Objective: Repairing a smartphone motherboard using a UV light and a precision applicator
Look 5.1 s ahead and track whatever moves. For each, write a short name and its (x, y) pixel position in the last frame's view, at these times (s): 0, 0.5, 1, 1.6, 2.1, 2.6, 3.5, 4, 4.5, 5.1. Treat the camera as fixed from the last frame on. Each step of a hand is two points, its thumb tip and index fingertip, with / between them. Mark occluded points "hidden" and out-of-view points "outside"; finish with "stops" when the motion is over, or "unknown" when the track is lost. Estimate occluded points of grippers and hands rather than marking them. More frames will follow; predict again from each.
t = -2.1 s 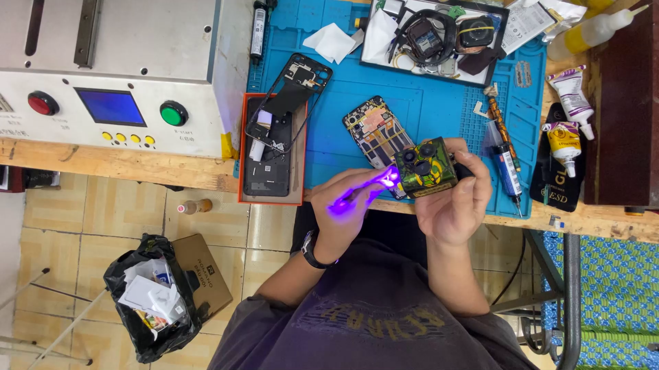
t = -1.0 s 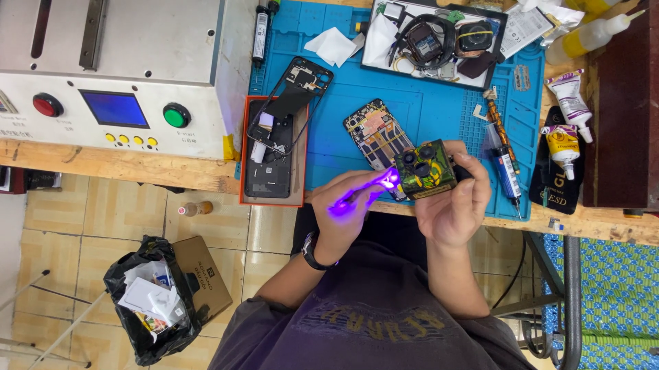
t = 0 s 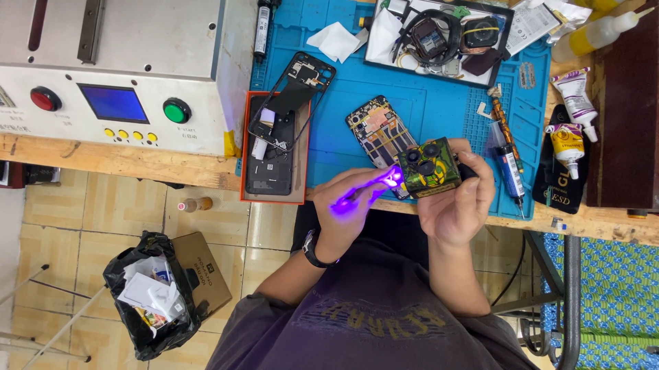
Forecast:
green and yellow UV curing lamp: (428, 168) (429, 167) (429, 167) (430, 168) (430, 170) (442, 164) (548, 108) stops
left hand: (384, 182)/(385, 173) (383, 181)/(383, 172) (384, 181)/(385, 172) (385, 182)/(386, 173) (378, 182)/(383, 176) (387, 183)/(383, 179) (386, 192)/(384, 178) (393, 186)/(389, 176) (389, 219)/(388, 207) (392, 248)/(387, 227)
right hand: (475, 180)/(466, 157) (474, 180)/(465, 158) (474, 180)/(465, 158) (475, 181)/(465, 158) (474, 184)/(465, 161) (486, 182)/(485, 146) unknown

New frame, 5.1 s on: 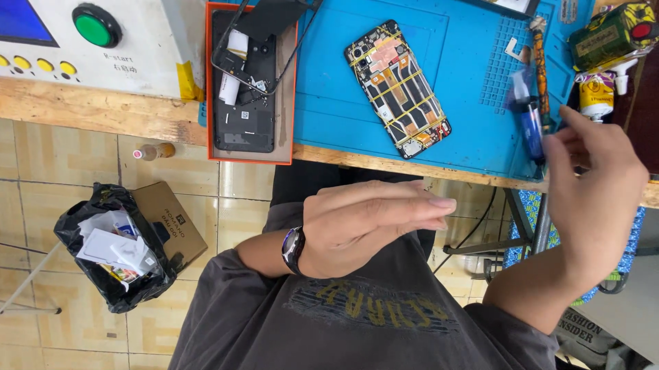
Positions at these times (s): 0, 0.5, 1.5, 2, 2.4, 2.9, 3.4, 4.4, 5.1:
UV glue syringe with needle tip: (529, 127) (533, 131) (613, 257) (609, 277) (604, 289) (605, 293) (603, 292) (603, 291) (609, 293)
tiny phone component: hidden hidden (496, 246) (493, 253) (491, 254) (488, 258) stops
left hand: (437, 229)/(441, 207) (444, 186)/(449, 168) (468, 257)/(486, 235) (479, 268)/(483, 239) (482, 270)/(484, 238) (488, 274)/(479, 241) stops
right hand: (551, 136)/(566, 109) (534, 148)/(552, 126) (614, 269)/(611, 238) (607, 292)/(611, 264) (599, 300)/(610, 277) (594, 317)/(611, 283) (590, 317)/(605, 285) (594, 300)/(605, 280) (599, 313)/(608, 280)

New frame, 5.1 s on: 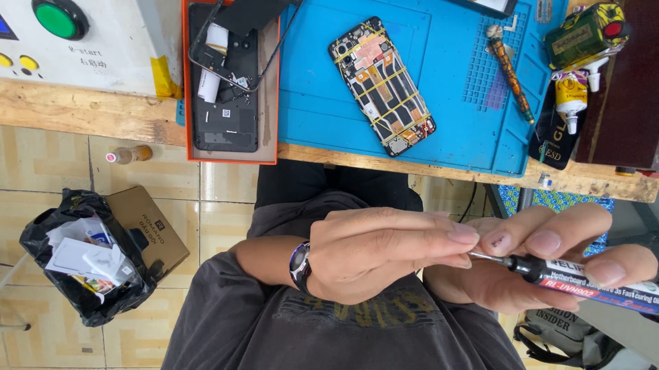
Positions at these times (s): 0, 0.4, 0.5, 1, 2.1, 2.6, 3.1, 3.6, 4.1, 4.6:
green and yellow UV curing lamp: (585, 37) (585, 37) (585, 37) (585, 37) (585, 37) (576, 41) (514, 83) (454, 124) (448, 130) (448, 128)
UV glue syringe with needle tip: (585, 284) (586, 284) (585, 284) (604, 222) (514, 138) (522, 143) stops
tiny phone component: (470, 253) (470, 256) (467, 257) (432, 234) (414, 239) (414, 194) (413, 160) (413, 134) stops
left hand: (467, 268)/(459, 236) (458, 267)/(457, 238) (450, 261)/(458, 239) (426, 242)/(445, 223) (406, 246)/(426, 227) (428, 228)/(421, 204) (427, 212)/(422, 189) (403, 142)/(399, 132) (407, 137)/(407, 129) (409, 138)/(407, 129)
right hand: (577, 304)/(584, 272) (583, 311)/(593, 270) (584, 310)/(592, 270) (583, 222)/(584, 183) (519, 146)/(550, 111) (577, 36)/outside unknown

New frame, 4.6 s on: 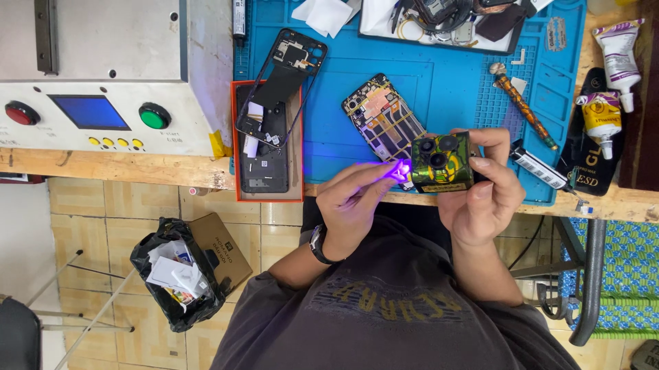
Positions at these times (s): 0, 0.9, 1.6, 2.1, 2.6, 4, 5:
green and yellow UV curing lamp: (441, 163) (442, 166) (447, 165) (447, 174) (448, 179) (440, 175) (441, 176)
left hand: (399, 176)/(393, 169) (390, 185)/(385, 168) (403, 181)/(401, 172) (403, 186)/(404, 174) (410, 188)/(408, 175) (402, 187)/(403, 175) (399, 187)/(401, 177)
right hand: (485, 184)/(472, 164) (480, 190)/(480, 163) (495, 179)/(485, 153) (492, 187)/(479, 161) (490, 194)/(476, 167) stops

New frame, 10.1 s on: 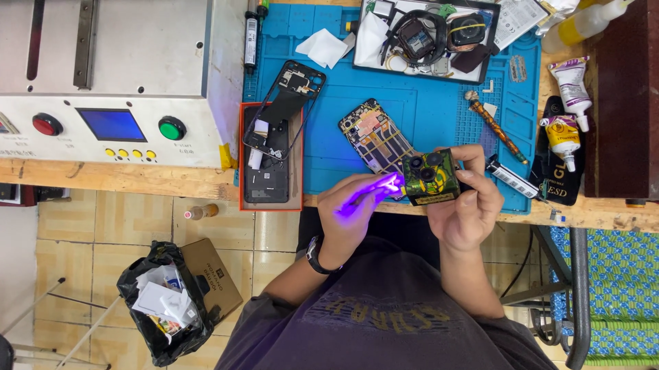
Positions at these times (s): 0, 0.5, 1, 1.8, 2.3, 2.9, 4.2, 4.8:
green and yellow UV curing lamp: (429, 177) (431, 176) (431, 176) (430, 175) (431, 178) (434, 181) (443, 164) (451, 179)
left hand: (388, 189)/(387, 182) (388, 191)/(387, 182) (381, 190)/(382, 181) (383, 190)/(385, 179) (383, 190)/(385, 177) (380, 191)/(384, 180) (246, 183)/(251, 172) (241, 208)/(230, 202)
right hand: (472, 194)/(461, 175) (475, 192)/(463, 172) (473, 193)/(464, 173) (474, 192)/(465, 174) (474, 194)/(466, 175) (478, 199)/(472, 177) (475, 179)/(457, 144) (483, 192)/(466, 161)

